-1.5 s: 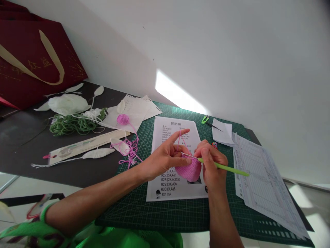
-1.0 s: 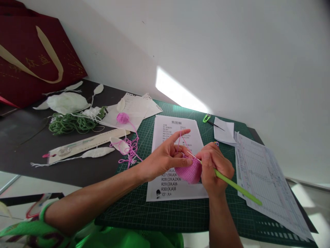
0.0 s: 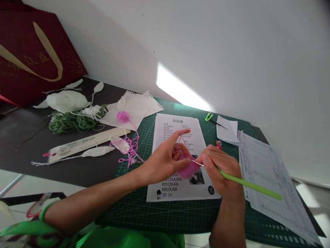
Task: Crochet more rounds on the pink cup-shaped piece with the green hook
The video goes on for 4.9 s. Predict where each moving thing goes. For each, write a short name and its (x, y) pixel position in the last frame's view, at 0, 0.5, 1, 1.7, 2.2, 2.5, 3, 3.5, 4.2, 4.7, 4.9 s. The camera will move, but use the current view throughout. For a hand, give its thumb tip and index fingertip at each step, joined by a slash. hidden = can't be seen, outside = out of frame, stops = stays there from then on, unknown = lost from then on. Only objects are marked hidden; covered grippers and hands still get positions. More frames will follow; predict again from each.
pink cup-shaped crochet piece: (188, 167) (186, 154) (187, 168) (189, 164) (188, 162) (193, 162) (189, 168) (193, 171) (191, 172) (187, 169) (189, 172)
green crochet hook: (238, 180) (211, 188) (219, 191) (212, 194) (214, 188) (217, 198) (238, 198) (243, 193) (229, 185) (214, 195) (223, 199)
left hand: (193, 162)/(192, 132) (196, 156)/(187, 127) (199, 156)/(189, 131) (201, 157)/(188, 128) (199, 156)/(186, 126) (202, 158)/(189, 129) (197, 157)/(189, 132) (198, 160)/(194, 135) (203, 161)/(195, 133) (201, 161)/(192, 134) (198, 164)/(195, 138)
right hand: (203, 158)/(200, 170) (195, 151)/(194, 162) (201, 160)/(197, 164) (201, 158)/(199, 171) (197, 151)/(200, 170) (208, 166)/(202, 173) (212, 160)/(213, 180) (214, 157)/(213, 177) (201, 152)/(210, 173) (201, 158)/(200, 172) (206, 165)/(203, 177)

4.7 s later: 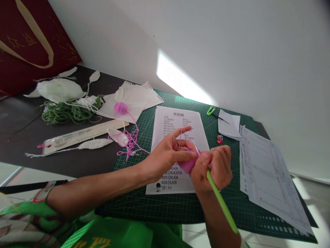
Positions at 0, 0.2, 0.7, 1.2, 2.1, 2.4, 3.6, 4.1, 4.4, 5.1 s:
pink cup-shaped crochet piece: (188, 163) (190, 166) (193, 171) (193, 170) (197, 163) (200, 159) (193, 167) (193, 167) (193, 167) (189, 159)
green crochet hook: (216, 190) (225, 195) (251, 197) (253, 183) (239, 192) (239, 191) (234, 162) (233, 161) (232, 161) (222, 150)
left hand: (203, 155)/(193, 128) (200, 159)/(197, 132) (200, 160)/(199, 135) (201, 161)/(199, 134) (192, 140)/(199, 132) (196, 147)/(202, 143) (200, 152)/(185, 163) (198, 152)/(184, 162) (198, 152)/(183, 163) (192, 141)/(183, 155)
right hand: (203, 152)/(201, 166) (208, 159)/(204, 171) (218, 155)/(217, 177) (225, 152)/(226, 175) (225, 159)/(209, 161) (230, 157)/(211, 153) (205, 141)/(202, 158) (202, 140)/(201, 157) (203, 141)/(201, 157) (197, 149)/(195, 153)

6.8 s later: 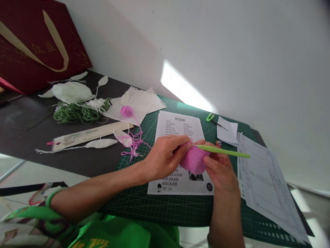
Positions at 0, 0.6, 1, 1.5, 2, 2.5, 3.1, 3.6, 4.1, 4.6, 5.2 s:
pink cup-shaped crochet piece: (194, 159) (194, 151) (196, 150) (195, 153) (192, 155) (192, 157) (193, 157) (191, 155) (190, 155) (189, 156) (195, 162)
green crochet hook: (220, 151) (219, 149) (220, 157) (219, 147) (216, 143) (218, 143) (217, 143) (215, 142) (216, 144) (216, 149) (225, 159)
left hand: (191, 144)/(181, 156) (187, 149)/(189, 155) (189, 157)/(194, 160) (188, 146)/(186, 155) (188, 140)/(179, 153) (190, 139)/(182, 152) (191, 138)/(183, 151) (191, 137)/(182, 149) (192, 137)/(183, 147) (193, 141)/(184, 150) (200, 145)/(192, 155)
right hand: (205, 157)/(198, 153) (202, 165)/(197, 134) (188, 170)/(190, 135) (192, 163)/(191, 138) (204, 151)/(199, 142) (207, 151)/(200, 145) (205, 153)/(198, 144) (201, 151)/(195, 142) (198, 153)/(192, 141) (197, 152)/(196, 143) (204, 141)/(204, 152)

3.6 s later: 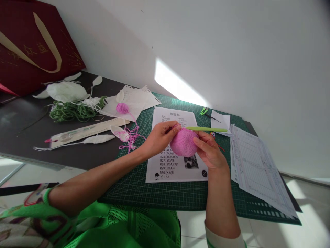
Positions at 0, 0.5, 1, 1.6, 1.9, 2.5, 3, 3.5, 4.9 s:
pink cup-shaped crochet piece: (184, 143) (183, 143) (182, 144) (188, 149) (192, 148) (188, 150) (190, 147) (197, 147) (193, 148)
green crochet hook: (205, 129) (206, 131) (206, 136) (215, 144) (219, 145) (214, 147) (222, 146) (225, 139) (223, 144)
left hand: (183, 126)/(175, 138) (184, 126)/(176, 137) (185, 130)/(177, 139) (191, 132)/(185, 142) (195, 139)/(194, 140) (192, 143)/(182, 105) (159, 108)/(163, 103) (152, 102)/(149, 93) (187, 131)/(186, 143)
right hand: (193, 138)/(187, 131) (190, 140)/(185, 130) (189, 139)/(188, 132) (196, 130)/(196, 140) (201, 129)/(200, 140) (195, 132)/(190, 139) (201, 128)/(196, 142) (208, 125)/(204, 137) (207, 127)/(200, 141)

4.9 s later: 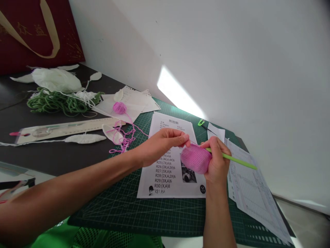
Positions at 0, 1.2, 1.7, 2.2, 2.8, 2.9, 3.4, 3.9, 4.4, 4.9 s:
pink cup-shaped crochet piece: (195, 158) (188, 162) (187, 160) (188, 162) (187, 157) (187, 156) (189, 160) (188, 165) (186, 165) (184, 152)
green crochet hook: (228, 157) (223, 172) (221, 179) (224, 171) (214, 181) (211, 182) (225, 167) (229, 168) (231, 170) (201, 180)
left hand: (192, 138)/(190, 152) (196, 152)/(202, 139) (194, 149)/(200, 141) (196, 151)/(203, 139) (194, 148)/(197, 134) (194, 148)/(195, 133) (195, 148)/(197, 135) (193, 152)/(200, 141) (193, 153)/(198, 141) (194, 145)/(193, 129)
right hand: (212, 137)/(203, 151) (203, 146)/(195, 154) (204, 147)/(195, 154) (198, 146)/(196, 155) (201, 146)/(193, 152) (203, 148)/(193, 151) (205, 143)/(195, 150) (208, 149)/(197, 155) (205, 152)/(194, 159) (195, 146)/(190, 154)

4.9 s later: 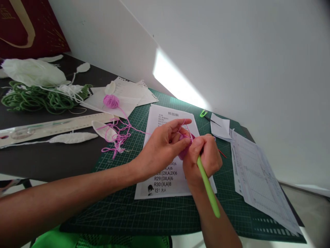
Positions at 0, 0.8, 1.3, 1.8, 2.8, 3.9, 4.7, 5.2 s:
pink cup-shaped crochet piece: (185, 147) (186, 158) (189, 160) (184, 159) (186, 145) (189, 161) (191, 162) (188, 162)
green crochet hook: (205, 179) (239, 178) (236, 180) (220, 184) (210, 183) (244, 185) (234, 187) (226, 183)
left hand: (195, 140)/(194, 122) (194, 140)/(195, 125) (198, 147)/(202, 133) (199, 146)/(199, 131) (196, 145)/(195, 121) (199, 149)/(200, 130) (199, 150)/(201, 126) (201, 155)/(195, 120)
right hand: (196, 140)/(191, 150) (209, 145)/(199, 158) (210, 143)/(200, 153) (196, 139)/(199, 160) (200, 138)/(197, 156) (222, 147)/(223, 176) (212, 147)/(206, 162) (202, 147)/(194, 150)

